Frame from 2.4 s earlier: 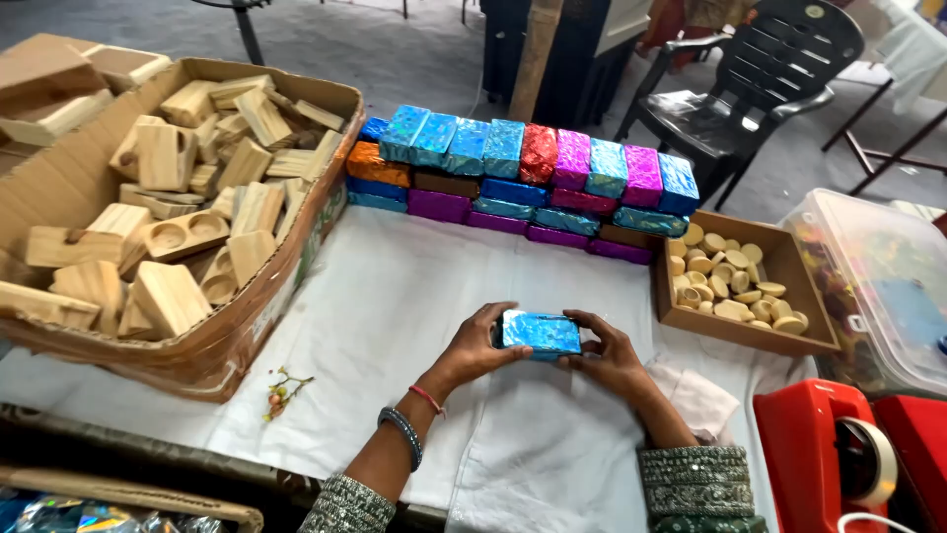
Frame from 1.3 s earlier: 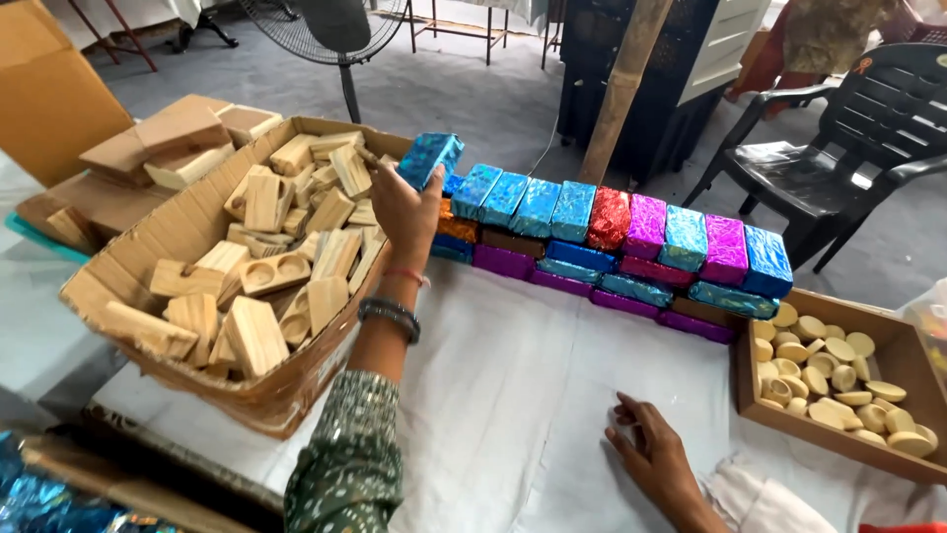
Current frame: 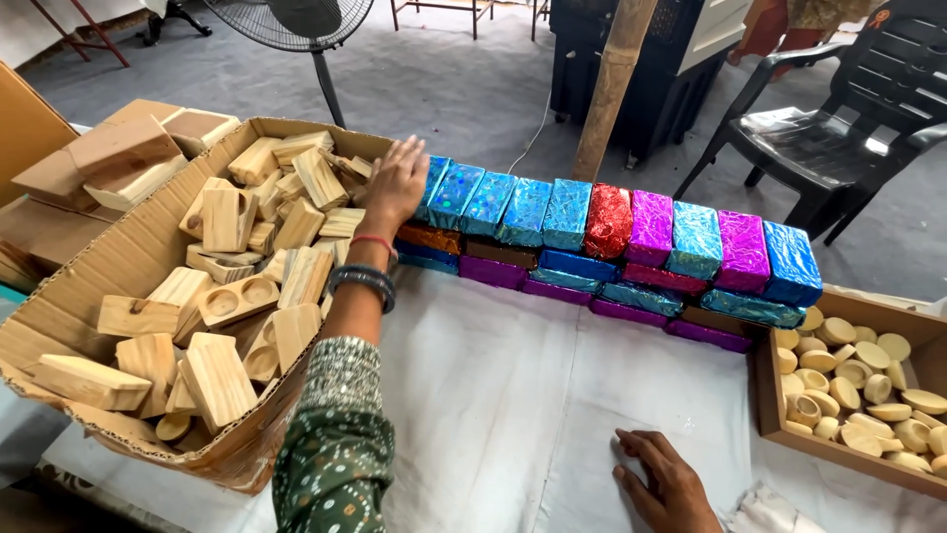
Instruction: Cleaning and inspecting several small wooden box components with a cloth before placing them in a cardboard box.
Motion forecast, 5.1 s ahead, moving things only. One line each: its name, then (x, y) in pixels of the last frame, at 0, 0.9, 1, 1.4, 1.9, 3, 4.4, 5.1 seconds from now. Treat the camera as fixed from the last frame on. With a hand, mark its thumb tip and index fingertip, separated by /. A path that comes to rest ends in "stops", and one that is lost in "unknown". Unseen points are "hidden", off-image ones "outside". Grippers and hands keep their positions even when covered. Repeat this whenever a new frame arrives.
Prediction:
blue foil-wrapped box: (402, 175) (415, 196) stops
pale pink cloth: (769, 514) (769, 514) (769, 514) (769, 514) (726, 509) (588, 405) (606, 438) (639, 381)
wooden two-well box with swivel lid: (320, 178) (320, 178) (320, 178) (320, 178) (320, 178) (320, 178) (294, 162) (547, 386)
left hand: (425, 157)/(421, 142) (539, 337)/(552, 338) (581, 411)/(578, 412) (585, 472)/(590, 466) (586, 473)/(588, 468) (396, 484)/(376, 446) (331, 183)/(271, 168) (511, 342)/(548, 352)
right hand: (620, 468)/(617, 431) (613, 465)/(610, 432) (621, 472)/(618, 440) outside/(673, 526) outside/(730, 525) (597, 449)/(603, 424) (605, 459)/(603, 427) (648, 425)/(653, 401)

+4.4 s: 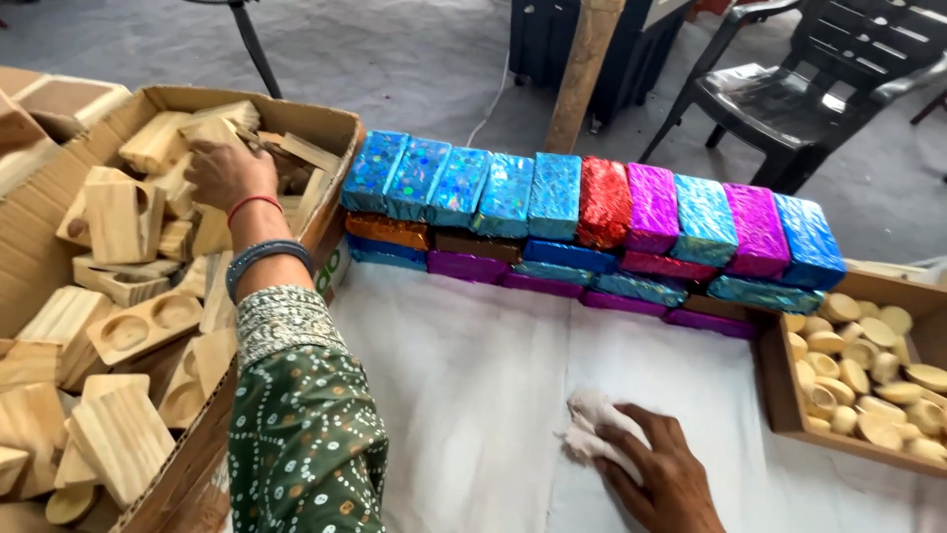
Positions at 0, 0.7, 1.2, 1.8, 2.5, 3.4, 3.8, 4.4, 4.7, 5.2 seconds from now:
pale pink cloth: (595, 429) (634, 381) (601, 404) (602, 465) hidden (591, 439) (601, 477) (635, 486) (657, 492) (633, 426)
wooden two-well box with swivel lid: (219, 135) (546, 403) (557, 454) (612, 450) (608, 466) (577, 445) (583, 442) (635, 481) (651, 485) (603, 474)
left hand: (269, 161)/(190, 143) (497, 343)/(539, 351) (550, 402)/(574, 412) (608, 461)/(585, 383) (582, 452)/(582, 389) (556, 405)/(596, 409) (563, 429)/(575, 385) (613, 470)/(607, 410) (628, 495)/(622, 425) (589, 437)/(617, 443)
right hand: (603, 461)/(600, 426) (649, 424)/(655, 398) (612, 481)/(601, 450) (588, 496)/(593, 459) (579, 503)/(577, 474) (592, 495)/(575, 475) (616, 492)/(600, 491) (609, 478)/(610, 439) (635, 511)/(632, 470) (631, 470)/(623, 452)

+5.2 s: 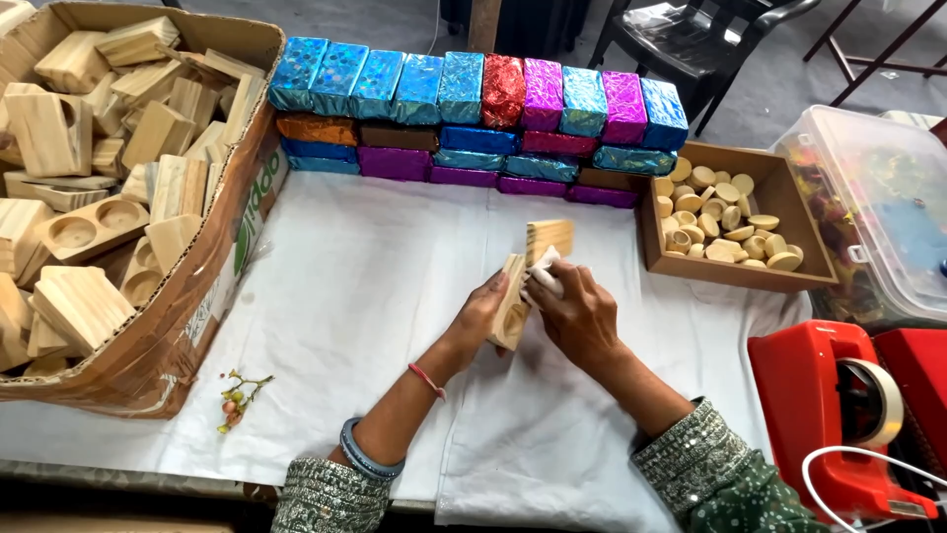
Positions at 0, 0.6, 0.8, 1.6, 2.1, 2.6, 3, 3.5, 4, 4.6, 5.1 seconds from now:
pale pink cloth: (545, 272) (545, 319) (535, 291) (532, 342) (528, 298) (538, 336) (527, 280) (511, 307) (547, 337) (529, 312) (569, 259)
wooden two-well box with swivel lid: (513, 296) (517, 286) (503, 292) (509, 274) (513, 279) (517, 276) (508, 289) (496, 284) (518, 276) (514, 298) (503, 306)
left hand: (504, 274)/(532, 286) (515, 279)/(513, 239) (494, 270)/(522, 275) (498, 285)/(509, 244) (505, 273)/(512, 252) (506, 276)/(508, 232) (497, 268)/(527, 283) (475, 259)/(516, 275) (511, 296)/(502, 240) (507, 274)/(519, 266) (477, 259)/(518, 278)
right hand: (537, 294)/(529, 277) (539, 307)/(524, 283) (534, 324)/(523, 284) (514, 341)/(510, 314) (526, 321)/(515, 291) (522, 322)/(510, 308) (533, 304)/(508, 289) (518, 334)/(496, 299) (522, 318)/(522, 309) (529, 322)/(516, 295) (570, 272)/(566, 237)

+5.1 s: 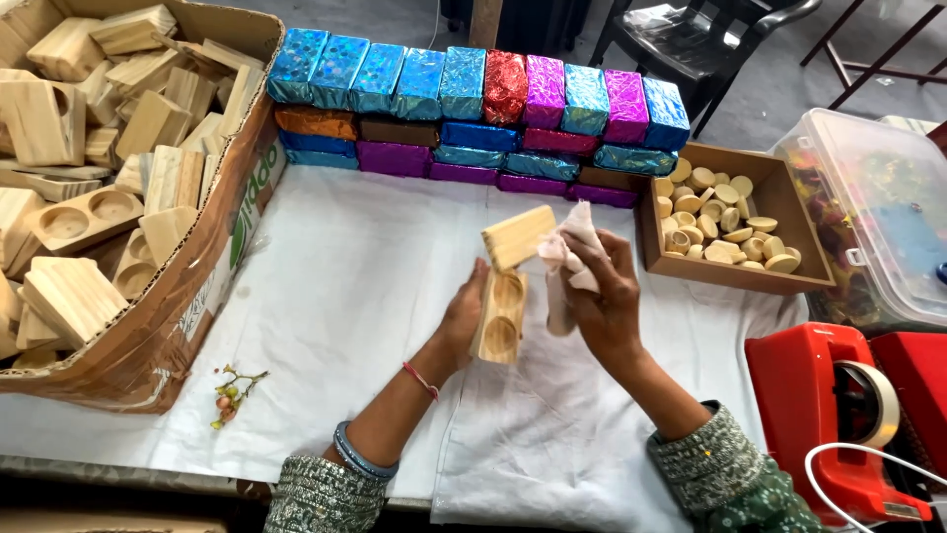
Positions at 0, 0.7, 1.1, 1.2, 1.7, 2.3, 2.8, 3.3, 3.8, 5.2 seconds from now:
pale pink cloth: (568, 259) (543, 265) (584, 243) (562, 250) (522, 336) (542, 351) (523, 272) (516, 306) (512, 316) (512, 316)
wooden two-well box with swivel lid: (502, 306) (517, 333) (502, 309) (498, 304) (520, 278) (506, 296) (495, 295) (491, 305) (487, 298) (503, 266)
left hand: (476, 259)/(516, 278) (511, 282)/(539, 302) (483, 262)/(522, 283) (475, 259)/(516, 277) (508, 280)/(507, 242) (498, 269)/(517, 242) (489, 259)/(505, 251) (477, 251)/(514, 269) (461, 252)/(503, 266) (491, 271)/(495, 232)
right hand: (569, 272)/(565, 237) (537, 288)/(539, 253) (586, 271)/(574, 235) (570, 272)/(561, 246) (519, 329)/(501, 293) (536, 325)/(509, 299) (531, 298)/(512, 259) (517, 314)/(514, 299) (512, 333)/(503, 305) (507, 336)/(503, 312)

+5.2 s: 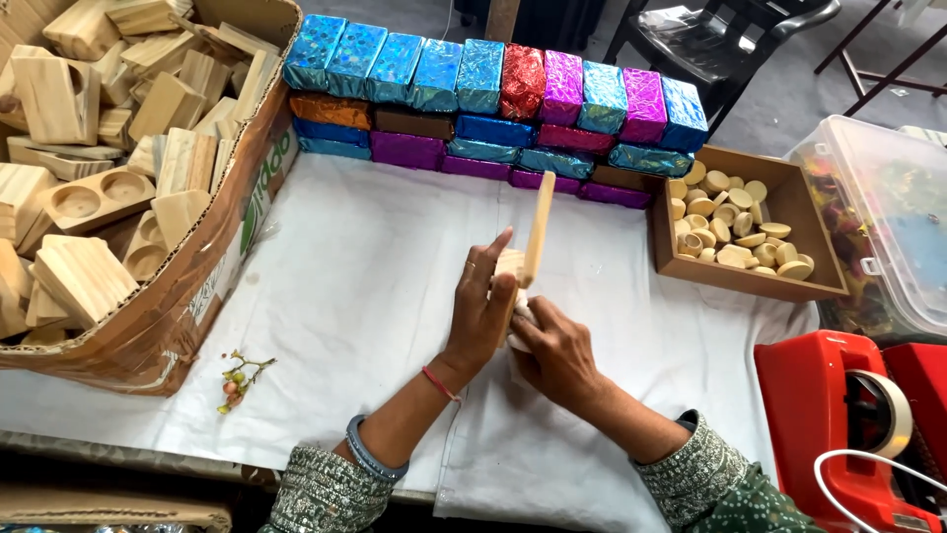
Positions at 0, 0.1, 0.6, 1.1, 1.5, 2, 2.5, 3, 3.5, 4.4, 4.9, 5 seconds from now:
pale pink cloth: (521, 318) (525, 324) (545, 357) (547, 290) (510, 310) (552, 361) (546, 307) (535, 293) (550, 292) (561, 352) (515, 312) (519, 313)
wooden two-well box with swivel lid: (516, 268) (522, 274) (519, 276) (493, 290) (495, 290) (527, 286) (490, 272) (500, 299) (522, 323) (529, 342) (482, 292) (480, 291)
left hand: (505, 272)/(509, 234) (513, 283)/(510, 234) (509, 298)/(513, 236) (458, 244)/(499, 261) (477, 249)/(504, 262) (530, 307)/(515, 241) (459, 240)/(479, 234) (475, 250)/(504, 254) (527, 291)/(530, 275) (546, 293)/(532, 249) (467, 247)/(440, 222) (452, 246)/(435, 229)
right hand: (515, 339)/(511, 315) (508, 352)/(496, 331) (527, 317)/(514, 311) (548, 304)/(552, 284) (507, 340)/(500, 322) (528, 322)/(508, 317) (562, 309)/(546, 281) (532, 325)/(540, 280) (547, 315)/(547, 283) (547, 320)/(529, 312) (494, 356)/(511, 296) (490, 352)/(511, 291)

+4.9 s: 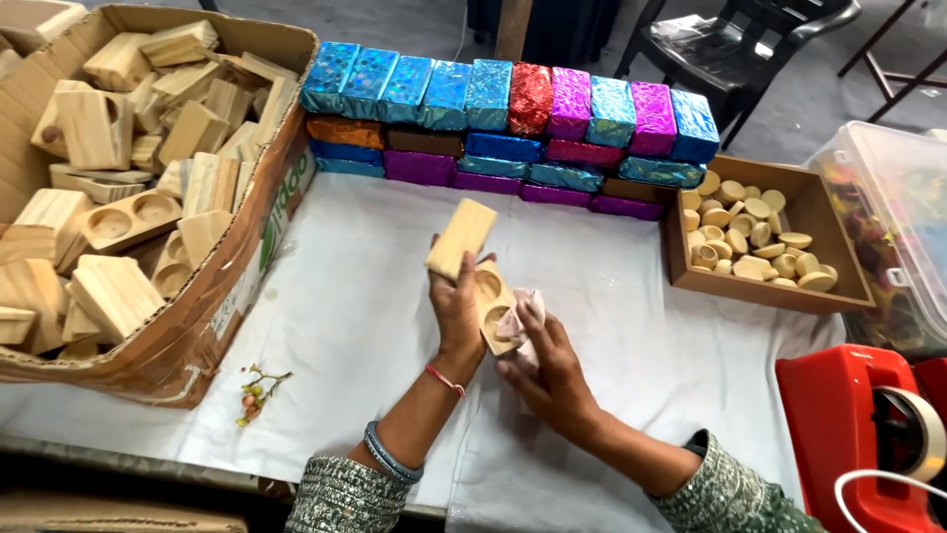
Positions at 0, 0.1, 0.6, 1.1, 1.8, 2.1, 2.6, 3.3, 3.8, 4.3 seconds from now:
pale pink cloth: (522, 321) (527, 322) (611, 274) (596, 274) (546, 313) (597, 280) (561, 311) (534, 307) (581, 275) (562, 293)
wooden two-well box with swivel lid: (491, 301) (489, 300) (553, 274) (551, 285) (534, 264) (543, 273) (549, 271) (504, 267) (506, 283) (532, 322)
left hand: (476, 257)/(451, 233) (461, 256)/(446, 239) (504, 270)/(528, 262) (553, 305)/(525, 281) (507, 273)/(502, 267) (514, 279)/(512, 273) (534, 290)/(514, 275) (476, 258)/(475, 244) (470, 254)/(486, 255) (511, 274)/(522, 273)
right hand: (502, 364)/(518, 305) (498, 360)/(519, 301) (598, 280)/(604, 264) (586, 307)/(594, 265) (552, 339)/(536, 333) (598, 287)/(610, 258) (555, 334)/(567, 290) (531, 341)/(542, 275) (592, 292)/(603, 274) (569, 301)/(554, 299)

